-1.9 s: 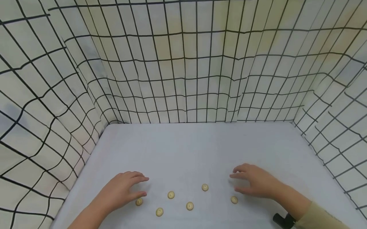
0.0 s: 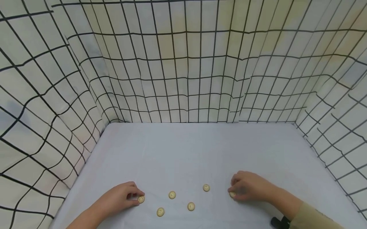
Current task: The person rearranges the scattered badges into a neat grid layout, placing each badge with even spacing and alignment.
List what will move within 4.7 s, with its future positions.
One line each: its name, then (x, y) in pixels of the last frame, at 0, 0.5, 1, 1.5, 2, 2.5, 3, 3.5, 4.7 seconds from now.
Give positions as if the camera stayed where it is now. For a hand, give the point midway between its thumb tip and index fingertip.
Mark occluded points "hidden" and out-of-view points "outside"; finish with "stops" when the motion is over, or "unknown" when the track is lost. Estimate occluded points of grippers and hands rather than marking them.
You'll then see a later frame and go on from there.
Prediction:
round cream badge: (232, 195) (223, 175) (207, 152) (198, 140) stops
right hand: (223, 194) (215, 176) (200, 154) (190, 141) (190, 139) (190, 138) (195, 149) (198, 180) (198, 187)

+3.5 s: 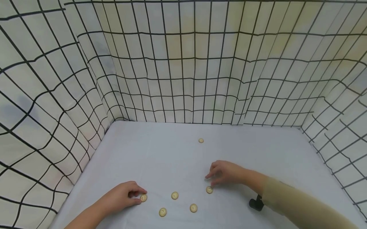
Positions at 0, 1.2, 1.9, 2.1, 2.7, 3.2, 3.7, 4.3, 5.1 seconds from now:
round cream badge: (209, 190) (209, 188) (217, 164) (217, 156) (217, 142) stops
right hand: (201, 181) (202, 189) (209, 165) (210, 157) (209, 142) (208, 141) (208, 140) (206, 148) (192, 188)

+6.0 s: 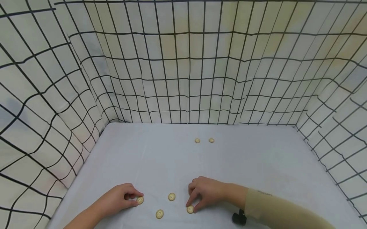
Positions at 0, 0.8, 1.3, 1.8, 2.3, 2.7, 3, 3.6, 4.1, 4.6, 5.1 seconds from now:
round cream badge: (190, 209) (195, 196) (211, 169) (224, 149) (229, 141) stops
right hand: (183, 208) (188, 195) (204, 170) (218, 150) (222, 141) (221, 140) (221, 141) (209, 149) (192, 166) (174, 187) (166, 196)

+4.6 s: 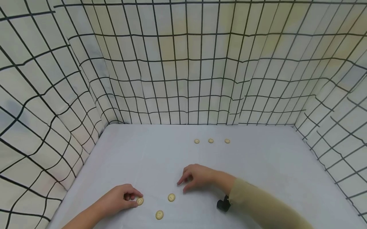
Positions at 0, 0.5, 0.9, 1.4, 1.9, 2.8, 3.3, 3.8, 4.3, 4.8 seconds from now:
round cream badge: (171, 198) (171, 198) (171, 198) (175, 190) (190, 174) (230, 152) (229, 149) stops
right hand: (174, 187) (165, 197) (165, 197) (169, 189) (183, 175) (223, 152) (221, 149) stops

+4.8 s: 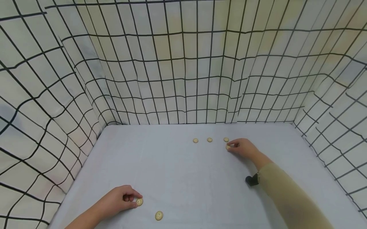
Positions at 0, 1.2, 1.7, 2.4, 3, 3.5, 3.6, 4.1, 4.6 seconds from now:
round cream badge: (159, 216) (159, 216) (159, 216) (158, 216) (164, 206) (181, 184) (186, 178) (203, 153) (209, 148)
right hand: (220, 147) (176, 183) (157, 208) (152, 215) (157, 206) (174, 184) (178, 179) (196, 154) (202, 148)

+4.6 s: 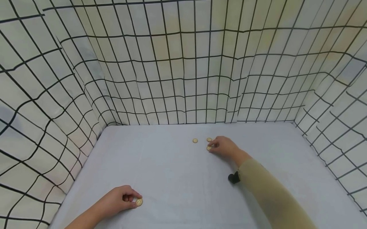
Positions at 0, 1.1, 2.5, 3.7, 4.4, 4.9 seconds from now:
round cream badge: (139, 202) (139, 202) (139, 202) (157, 178) (189, 149) (194, 148)
left hand: (134, 201) (133, 202) (134, 202) (152, 178) (182, 149) (187, 147)
right hand: (202, 148) (204, 146) (220, 147) stops

